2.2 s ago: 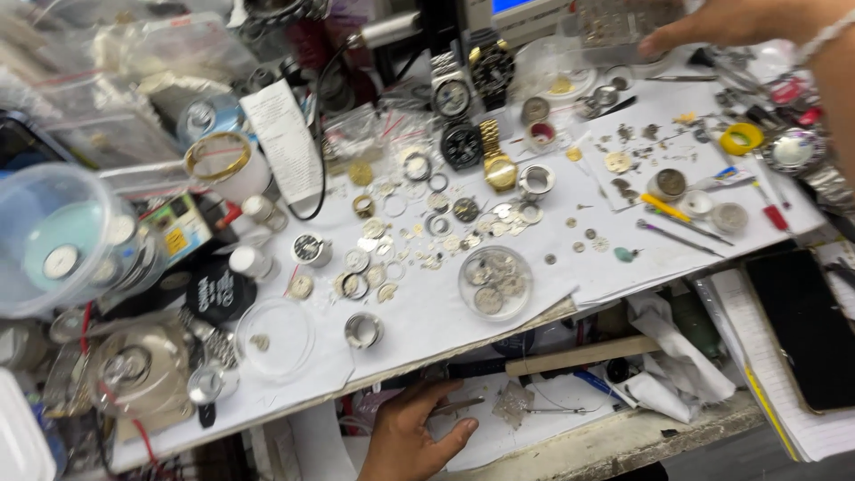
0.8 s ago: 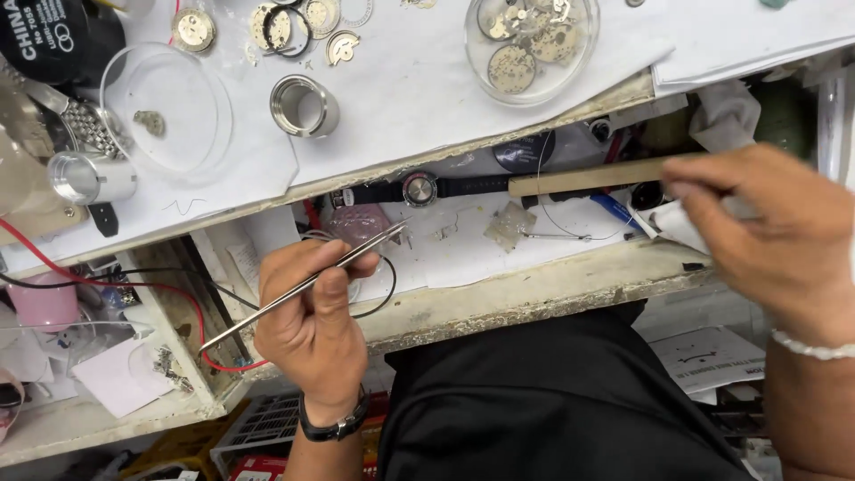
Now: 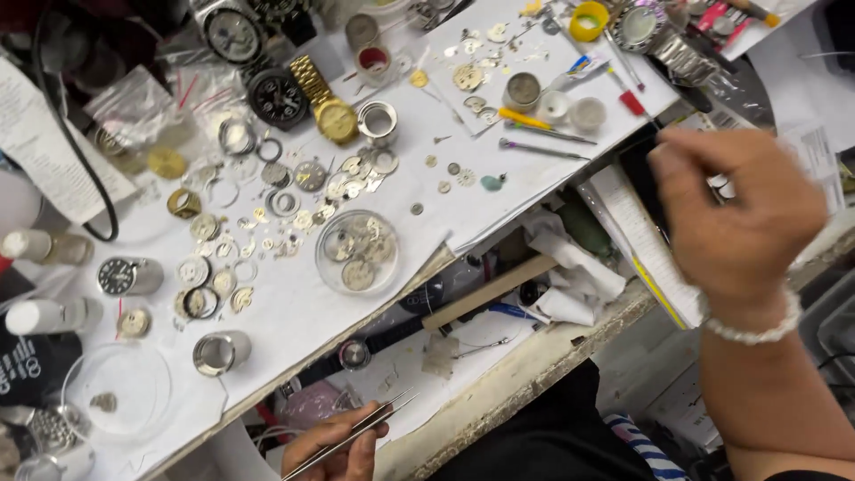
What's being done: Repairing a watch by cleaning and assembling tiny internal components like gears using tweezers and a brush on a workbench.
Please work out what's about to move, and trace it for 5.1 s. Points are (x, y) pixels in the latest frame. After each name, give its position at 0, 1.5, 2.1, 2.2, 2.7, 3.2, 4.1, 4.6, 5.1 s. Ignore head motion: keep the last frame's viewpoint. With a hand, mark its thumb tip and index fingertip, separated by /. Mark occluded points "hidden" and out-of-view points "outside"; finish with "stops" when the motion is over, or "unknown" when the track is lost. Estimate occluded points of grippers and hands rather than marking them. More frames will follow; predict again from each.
metal tweezers: (347, 440) (251, 402) (272, 353) (275, 349) (280, 334) (276, 349) (279, 352) (285, 350) (280, 345)
wooden-handled brush: (748, 8) hidden (480, 217) (480, 216) (469, 217) (460, 217) (438, 222) (502, 193) (544, 97)
left hand: (367, 435)/(344, 426) (287, 366)/(268, 348) (314, 311)/(293, 299) (315, 309)/(293, 297) (311, 290)/(290, 278) (311, 301)/(294, 295) (309, 301)/(290, 295) (316, 300)/(299, 289) (313, 296)/(292, 286)

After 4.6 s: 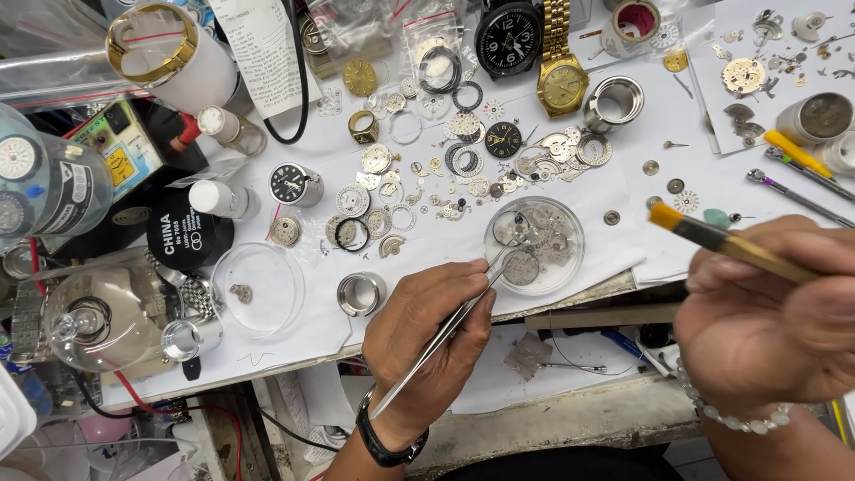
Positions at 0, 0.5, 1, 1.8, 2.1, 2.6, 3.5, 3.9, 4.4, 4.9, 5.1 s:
metal tweezers: (441, 337) (438, 328) (440, 325) (439, 327) (437, 337) (448, 332) (440, 346) (446, 330) (461, 342) (466, 338) (460, 354)
wooden-handled brush: (761, 257) outside (744, 256) (681, 276) (664, 272) (668, 274) (634, 270) (660, 269) (664, 272) (667, 273) (655, 271)
left hand: (488, 296)/(479, 281) (483, 288)/(471, 274) (485, 285)/(474, 270) (481, 288)/(470, 277) (484, 300)/(475, 283) (489, 302)/(483, 283) (477, 309)/(474, 295) (486, 294)/(486, 284) (492, 302)/(500, 293) (488, 289)/(504, 291) (495, 297)/(506, 295)
right hand: (840, 288)/(771, 250) outside (754, 260)/(735, 235) (662, 268)/(634, 251) (640, 265)/(617, 251) (646, 261)/(622, 251) (602, 264)/(584, 250) (637, 256)/(616, 245) (642, 260)/(617, 249) (650, 265)/(625, 245) (633, 262)/(615, 244)

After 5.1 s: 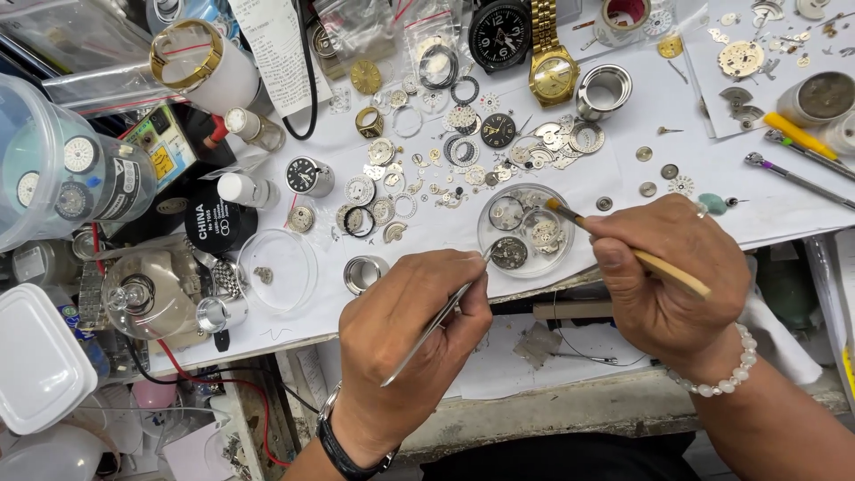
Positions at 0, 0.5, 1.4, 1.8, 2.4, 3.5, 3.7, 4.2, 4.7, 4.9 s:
metal tweezers: (438, 321) (436, 294) (463, 330) (486, 350) (447, 337) (407, 292) (402, 295) (398, 290) (431, 273) (432, 293)
wooden-handled brush: (631, 250) (691, 250) (648, 257) (636, 247) (657, 244) (581, 245) (563, 260) (564, 253) (668, 234) (677, 232)
round grey watch movement: (508, 253) (523, 225) (540, 211) stops
round silver watch main plate: (548, 235) (548, 235) (548, 235) (541, 240) (536, 239) hidden hidden hidden (542, 254) (544, 246)
left hand: (474, 272)/(479, 268) (493, 241)/(488, 236) (510, 304)/(513, 283) (507, 300)/(524, 292) (495, 298)/(502, 292) (455, 271)/(440, 261) (449, 271)/(436, 260) (448, 266)/(437, 258) (487, 269)/(482, 255) (486, 283)/(474, 255)
right hand: (608, 240)/(595, 225) (671, 234)/(646, 229) (622, 245)/(604, 234) (611, 236)/(596, 233) (618, 231)/(607, 233) (536, 247)/(551, 242) (523, 260)/(531, 257) (525, 256)/(533, 243) (628, 218)/(627, 219) (638, 215)/(632, 215)

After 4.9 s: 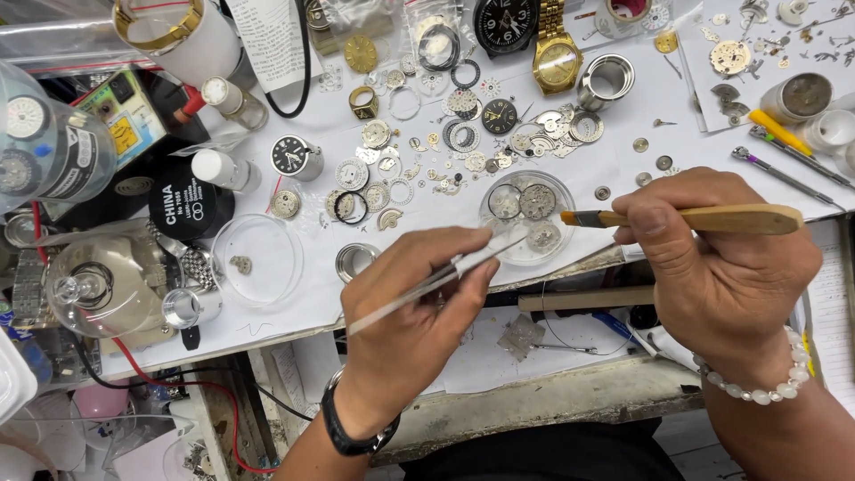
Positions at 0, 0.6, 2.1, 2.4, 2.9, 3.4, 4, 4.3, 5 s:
metal tweezers: (438, 281) (452, 315) (460, 279) (455, 280) (454, 279) (452, 279) (450, 279) (453, 275) (449, 285)
wooden-handled brush: (681, 219) (625, 208) (596, 223) (585, 234) (577, 233) (577, 233) (664, 203) (625, 228) (596, 220)
left hand: (495, 270)/(484, 241) (487, 276)/(496, 267) (487, 244)/(499, 252) (486, 246)/(495, 252) (482, 244)/(492, 251) (481, 244)/(491, 252) (487, 241)/(489, 245) (494, 241)/(491, 238) (495, 244)/(485, 243)
right hand: (644, 202)/(634, 203) (581, 199)/(582, 207) (558, 231)/(555, 218) (545, 242)/(544, 240) (531, 242)/(536, 242) (537, 242)/(540, 246) (605, 211)/(598, 202) (580, 240)/(568, 223) (555, 228)/(547, 223)

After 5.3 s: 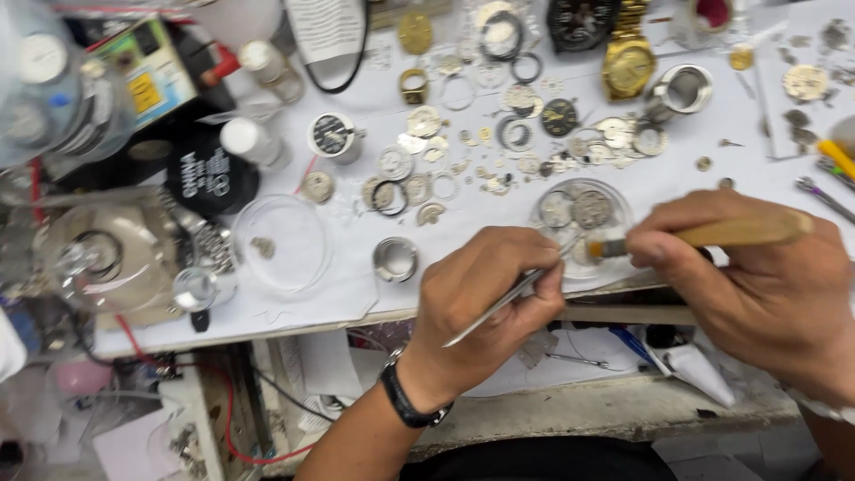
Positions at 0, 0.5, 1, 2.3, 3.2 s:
metal tweezers: (505, 297) (526, 286) (499, 295) (504, 302) (502, 304)
wooden-handled brush: (701, 237) (646, 219) (687, 256) (678, 262) (673, 260)
left hand: (554, 263)/(552, 256) (550, 259)/(551, 275) (546, 265)/(548, 260) stops
right hand: (640, 244)/(632, 232) (629, 207)/(623, 224) (617, 262)/(621, 249) (613, 264)/(613, 255) (611, 272)/(619, 257)

